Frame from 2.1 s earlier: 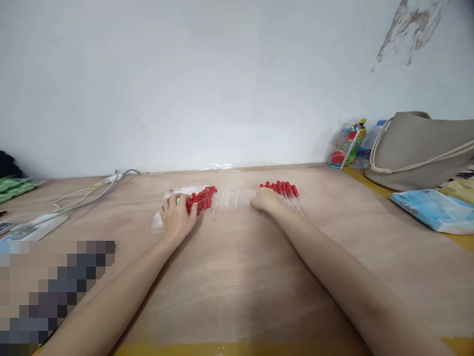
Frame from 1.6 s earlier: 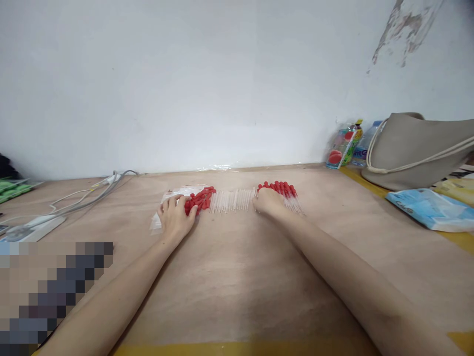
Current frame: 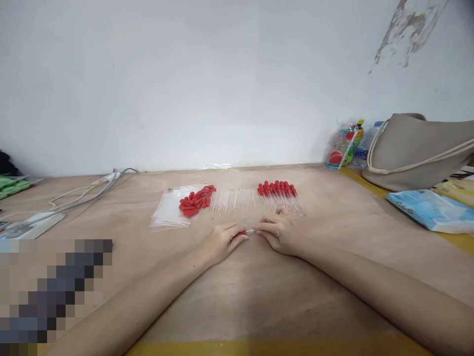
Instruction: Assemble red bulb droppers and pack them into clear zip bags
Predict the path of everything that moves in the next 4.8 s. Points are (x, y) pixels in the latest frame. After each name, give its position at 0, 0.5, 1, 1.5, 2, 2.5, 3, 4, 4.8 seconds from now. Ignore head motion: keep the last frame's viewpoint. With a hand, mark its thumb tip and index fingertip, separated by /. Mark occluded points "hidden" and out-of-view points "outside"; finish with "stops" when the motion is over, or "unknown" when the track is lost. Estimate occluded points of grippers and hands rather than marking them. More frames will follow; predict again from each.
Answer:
red rubber bulb: (242, 232) (241, 234) (240, 231) (237, 229) (238, 234) (236, 234) (276, 185) hidden hidden
clear dropper tube: (252, 230) (252, 232) (252, 231) (251, 228) (251, 233) (249, 232) (284, 197) hidden hidden
left hand: (247, 237)/(247, 235) (246, 237)/(245, 236) (245, 235)/(244, 233) (245, 232)/(246, 230) (247, 237)/(247, 236) (247, 235)/(248, 234) (239, 231)/(242, 227) (230, 221)/(227, 224) (222, 218)/(220, 220)
right hand: (260, 229)/(254, 231) (258, 232)/(256, 236) (256, 230)/(256, 241) (258, 228)/(255, 230) (255, 232)/(253, 235) (250, 231)/(253, 238) (277, 190)/(282, 200) (256, 197)/(257, 202) (275, 214)/(270, 210)

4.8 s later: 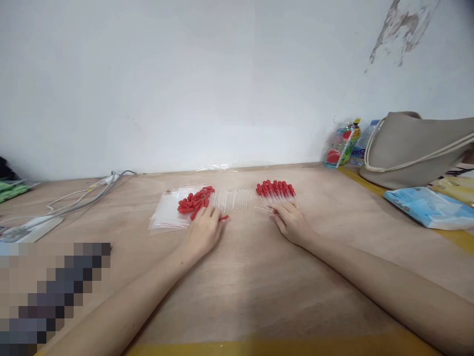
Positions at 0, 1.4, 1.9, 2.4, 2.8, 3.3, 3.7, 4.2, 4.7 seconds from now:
red rubber bulb: (224, 218) (242, 231) (240, 234) (239, 236) (236, 234) (279, 183) (274, 186) hidden hidden
clear dropper tube: (265, 210) (252, 230) (251, 232) (249, 234) (248, 232) (288, 193) hidden hidden hidden
left hand: (220, 219)/(219, 221) (244, 234)/(247, 235) (246, 238)/(245, 236) (245, 238)/(247, 236) (244, 236)/(245, 235) (239, 231)/(242, 229) (240, 232)/(242, 228) (235, 226)/(236, 222) (198, 196)/(194, 192)
right hand: (273, 214)/(269, 210) (261, 229)/(255, 231) (260, 231)/(254, 233) (252, 233)/(250, 236) (251, 233)/(248, 237) (280, 188)/(282, 195) (272, 189)/(275, 192) (248, 197)/(252, 199) (251, 201)/(254, 202)

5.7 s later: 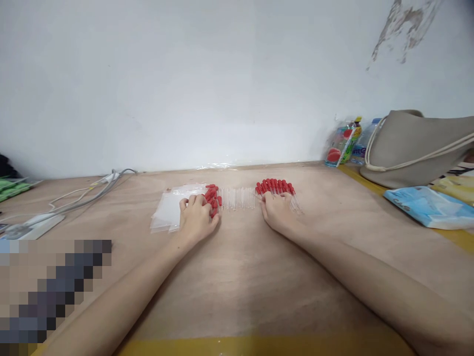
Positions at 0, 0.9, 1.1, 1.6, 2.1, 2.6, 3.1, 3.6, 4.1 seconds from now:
red rubber bulb: hidden (239, 222) (239, 223) (241, 229) (238, 232) (239, 225) (266, 184) hidden hidden
clear dropper tube: (260, 197) (253, 224) (252, 224) (252, 228) (250, 231) (252, 226) hidden hidden hidden
left hand: (219, 213)/(212, 216) (239, 224)/(242, 224) (240, 226)/(243, 224) (244, 231)/(247, 232) (244, 234)/(246, 234) (243, 233)/(243, 220) (240, 231)/(240, 227) (240, 232)/(241, 227) (218, 199)/(219, 193)
right hand: (264, 202)/(264, 202) (261, 227)/(260, 227) (261, 226)/(258, 228) (260, 225)/(256, 227) (255, 228)/(256, 233) (257, 226)/(257, 230) (266, 189)/(268, 196) (257, 194)/(260, 198) (258, 197)/(260, 200)

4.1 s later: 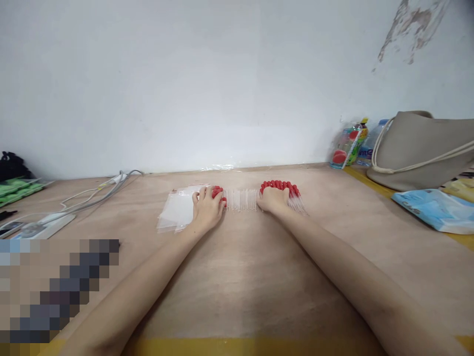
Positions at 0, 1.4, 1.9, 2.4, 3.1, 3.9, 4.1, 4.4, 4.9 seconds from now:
red rubber bulb: hidden (241, 223) (243, 226) (243, 228) (243, 231) (245, 227) (266, 194) (259, 189) (259, 190)
clear dropper tube: hidden (257, 224) (255, 228) (254, 228) (253, 230) (258, 229) (273, 204) hidden hidden
left hand: (223, 201)/(224, 195) (244, 226)/(246, 223) (245, 229)/(247, 228) (247, 233)/(248, 230) (249, 233)/(248, 231) (246, 230)/(247, 222) (242, 229)/(242, 225) (242, 229)/(242, 230) (242, 230)/(242, 230)
right hand: (262, 199)/(264, 202) (264, 227)/(262, 227) (263, 229)/(261, 232) (262, 229)/(260, 231) (261, 231)/(257, 232) (261, 229)/(266, 232) (273, 204)/(277, 213) (262, 194)/(266, 202) (259, 195)/(262, 199)

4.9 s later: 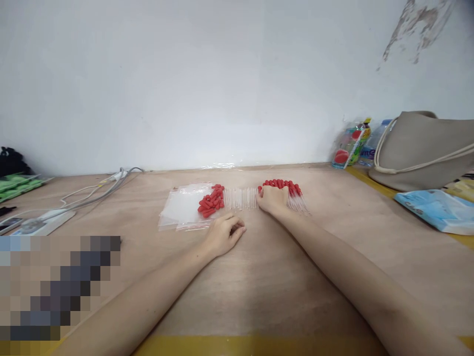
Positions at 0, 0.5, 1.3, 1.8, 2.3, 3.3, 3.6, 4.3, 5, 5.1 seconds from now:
red rubber bulb: hidden hidden hidden (199, 197) (233, 215) (248, 229) (248, 230) (246, 233) (260, 187) (260, 188)
clear dropper tube: hidden hidden (272, 209) (272, 209) (268, 216) (258, 229) (257, 228) (257, 231) hidden hidden
left hand: (243, 228)/(244, 229) (215, 200)/(209, 197) (207, 195)/(202, 199) (203, 196)/(202, 194) (236, 216)/(235, 214) (251, 232)/(253, 231) (252, 234)/(252, 234) (254, 235)/(255, 237) (245, 227)/(248, 229) (246, 228)/(251, 227)
right hand: (260, 194)/(263, 198) (259, 198)/(260, 200) (274, 212)/(275, 216) (279, 216)/(273, 211) (276, 220)/(274, 221) (266, 228)/(262, 231) (268, 227)/(262, 229) (260, 231)/(259, 236) (263, 191)/(266, 198) (263, 192)/(265, 197)

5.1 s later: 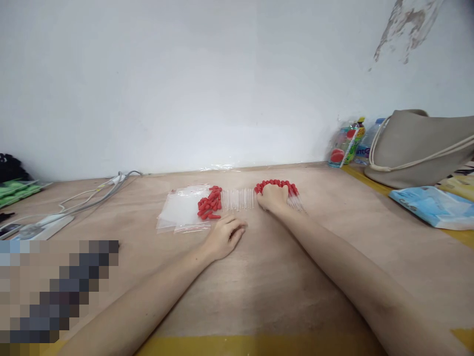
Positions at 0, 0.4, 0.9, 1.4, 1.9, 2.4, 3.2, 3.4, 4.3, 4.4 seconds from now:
red rubber bulb: hidden hidden hidden (216, 219) (234, 220) (241, 221) (245, 227) stops
clear dropper tube: hidden hidden hidden hidden (263, 200) (256, 221) (255, 227) stops
left hand: (244, 229)/(249, 227) (244, 231)/(250, 229) (236, 225)/(238, 223) (217, 217)/(215, 218) (234, 223)/(238, 216) (241, 224)/(246, 221) (246, 230)/(249, 230) (248, 234)/(251, 233) (249, 230)/(251, 227) (250, 231)/(252, 229)
right hand: (260, 192)/(263, 197) (259, 193)/(266, 196) (253, 198)/(254, 199) (252, 199)/(252, 198) (267, 204)/(265, 204) (267, 223)/(262, 224) (262, 228)/(259, 230) (262, 229)/(260, 231) (262, 228)/(256, 226) (261, 229)/(257, 228)

